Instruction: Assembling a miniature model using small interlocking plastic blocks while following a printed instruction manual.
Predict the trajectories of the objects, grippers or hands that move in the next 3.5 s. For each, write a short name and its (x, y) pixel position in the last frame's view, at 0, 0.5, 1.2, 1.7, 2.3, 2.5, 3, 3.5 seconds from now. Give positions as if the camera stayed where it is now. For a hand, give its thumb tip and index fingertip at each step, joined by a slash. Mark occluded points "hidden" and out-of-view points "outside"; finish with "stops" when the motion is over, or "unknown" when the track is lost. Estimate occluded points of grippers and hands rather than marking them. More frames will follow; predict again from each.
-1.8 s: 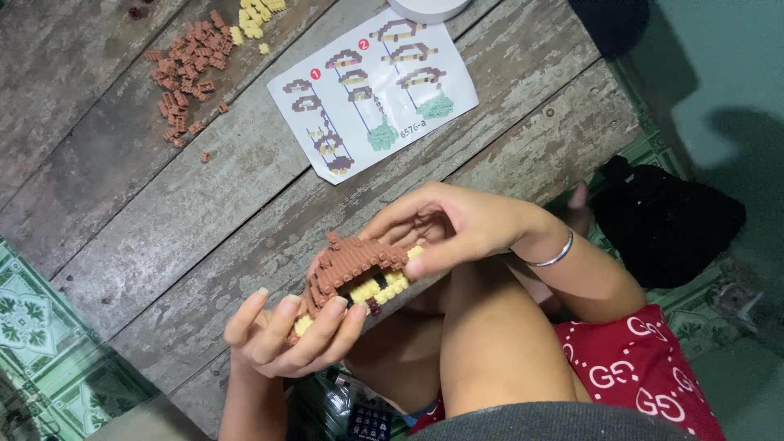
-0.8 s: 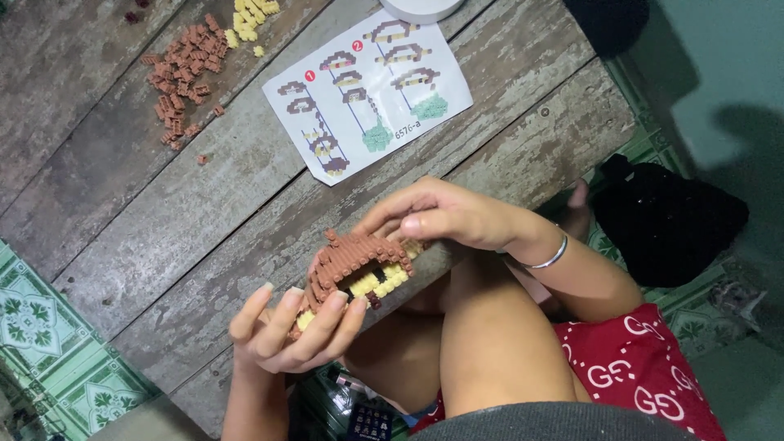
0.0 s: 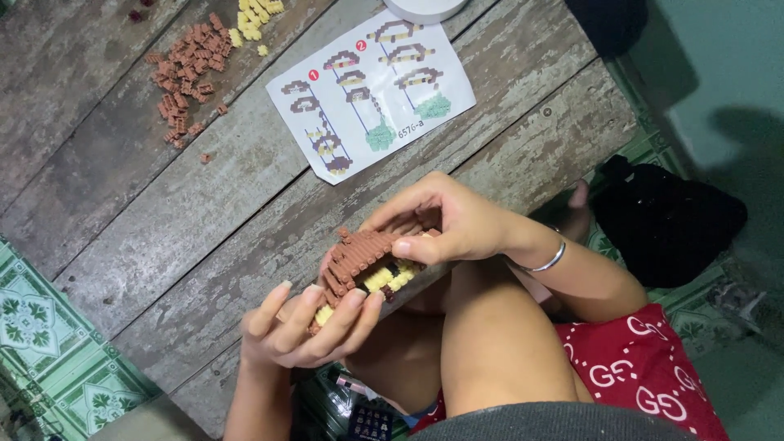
brown and yellow block monkey model: (366, 271) (363, 270) (350, 247) (340, 243) (185, 183) (110, 184) (104, 185) (108, 193)
printed instruction sheet: (371, 93) (371, 93) (371, 93) (371, 93) (371, 93) (371, 93) (362, 116) (416, 152)
left hand: (360, 304)/(377, 299) (348, 300)/(361, 295) (328, 266)/(328, 264) (333, 273)/(303, 236) (197, 198)/(159, 193) (132, 198)/(89, 192) (149, 231)/(96, 187) (162, 228)/(84, 182)
right hand: (391, 248)/(361, 235) (399, 219)/(363, 229) (412, 196)/(353, 181) (382, 221)/(374, 192) (548, 99)/(546, 77) (511, 97)/(506, 87) (336, 218)/(346, 188) (534, 100)/(534, 122)

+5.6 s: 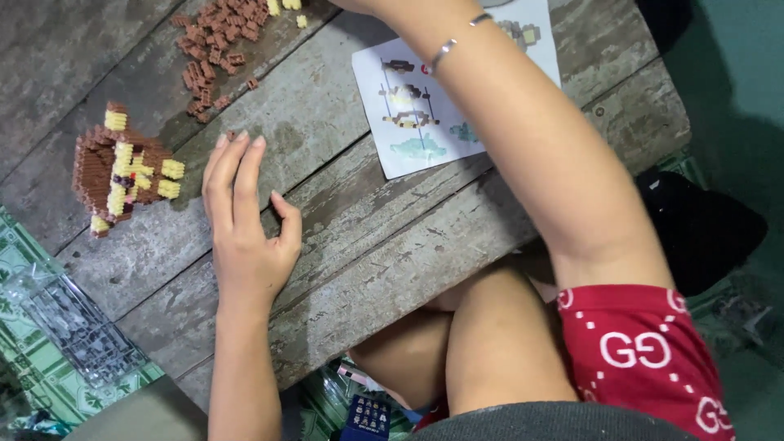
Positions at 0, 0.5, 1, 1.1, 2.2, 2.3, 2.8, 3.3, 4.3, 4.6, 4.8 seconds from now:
small yellow block: hidden hidden hidden hidden hidden hidden (361, 218) (372, 232) stops
left hand: (267, 191)/(258, 144) (267, 187)/(257, 141) (267, 188)/(259, 145) (278, 192)/(274, 154) (362, 227)/(370, 222) (362, 230)/(371, 222) (359, 231)/(356, 207) (370, 243)/(368, 226) (374, 243)/(370, 219) stops

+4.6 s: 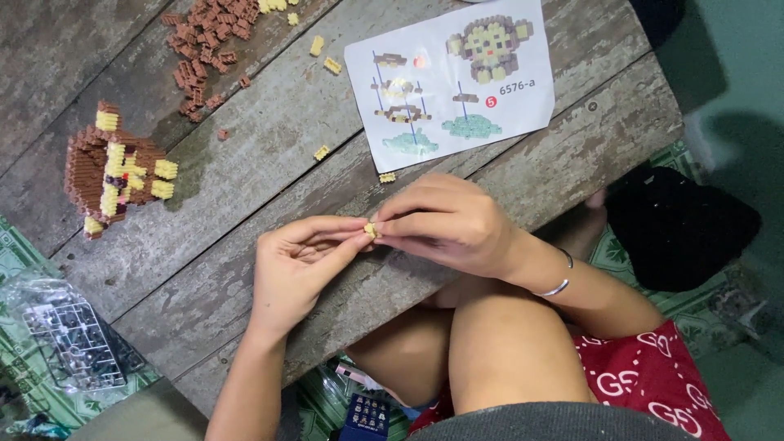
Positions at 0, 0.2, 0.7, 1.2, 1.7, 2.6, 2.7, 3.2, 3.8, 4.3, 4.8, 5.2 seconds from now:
small yellow block: (387, 178) (387, 178) (387, 178) (387, 178) (387, 178) (387, 178) (387, 178) hidden hidden (384, 219) (383, 228) (383, 228)
left hand: (367, 240)/(364, 217) (368, 241)/(364, 218) (366, 243)/(365, 221) (364, 240)/(363, 220) (353, 239)/(358, 223) (363, 240)/(350, 212) (367, 238)/(353, 214) (352, 227)/(349, 212) (366, 237)/(363, 212) (372, 237)/(370, 214) (372, 239)/(364, 207) (372, 239)/(364, 206)
right hand: (376, 233)/(385, 239) (377, 233)/(386, 238) (376, 230)/(382, 236) (376, 233)/(378, 230) (364, 239)/(347, 223) (367, 234)/(321, 236) (369, 231)/(330, 232) (393, 185)/(387, 178) (406, 216)/(394, 211) (397, 221)/(388, 217) (390, 233)/(382, 184) (391, 234)/(382, 182)

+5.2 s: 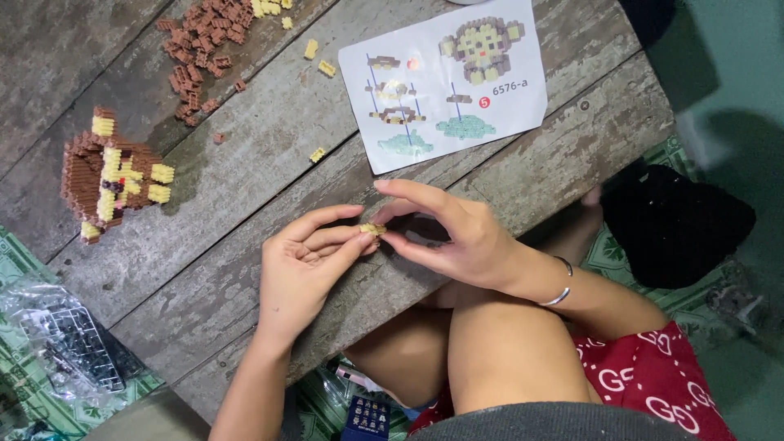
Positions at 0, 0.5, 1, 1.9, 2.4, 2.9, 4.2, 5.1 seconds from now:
small yellow block: (368, 228) (367, 228) (369, 232) (355, 234) (347, 235) (365, 233) stops
left hand: (368, 240)/(360, 207) (369, 240)/(359, 207) (371, 244)/(357, 208) (348, 228)/(336, 193) (361, 237)/(357, 218) (371, 240)/(368, 217) stops
right hand: (386, 235)/(377, 183) (386, 234)/(377, 184) (385, 232)/(358, 203) (339, 205)/(289, 172) unknown

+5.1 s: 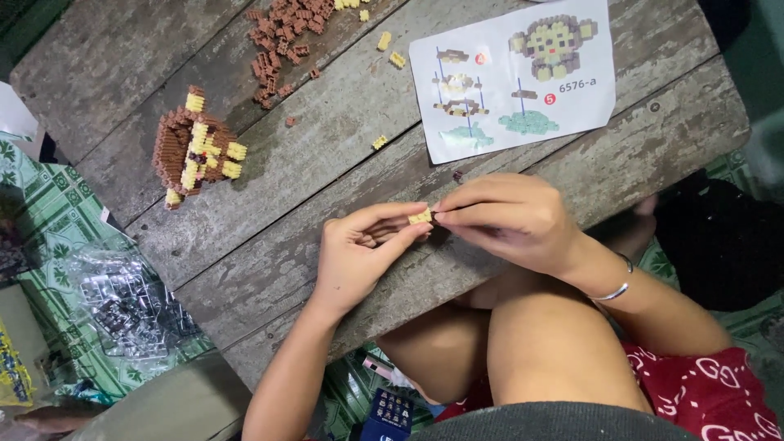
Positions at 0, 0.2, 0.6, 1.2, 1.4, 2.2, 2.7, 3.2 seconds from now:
tiny dark brown block: (434, 216) (433, 215) (434, 217) hidden hidden (393, 204) (404, 222) (406, 227)
tiny dark brown block: (457, 176) (457, 176) (457, 176) (457, 176) (457, 176) (458, 175) (436, 211) (432, 223)
left hand: (424, 227)/(424, 199) (424, 225)/(423, 199) (424, 227)/(423, 199) (425, 230)/(425, 203) (424, 228)/(424, 200) (401, 219)/(401, 191) (420, 229)/(415, 204) (421, 235)/(414, 207)
right hand: (444, 220)/(445, 226) (442, 215)/(447, 225) (440, 219)/(445, 227) (443, 220)/(444, 225) (441, 219)/(439, 224) (473, 184)/(464, 169) (445, 217)/(439, 206) (445, 230)/(441, 223)

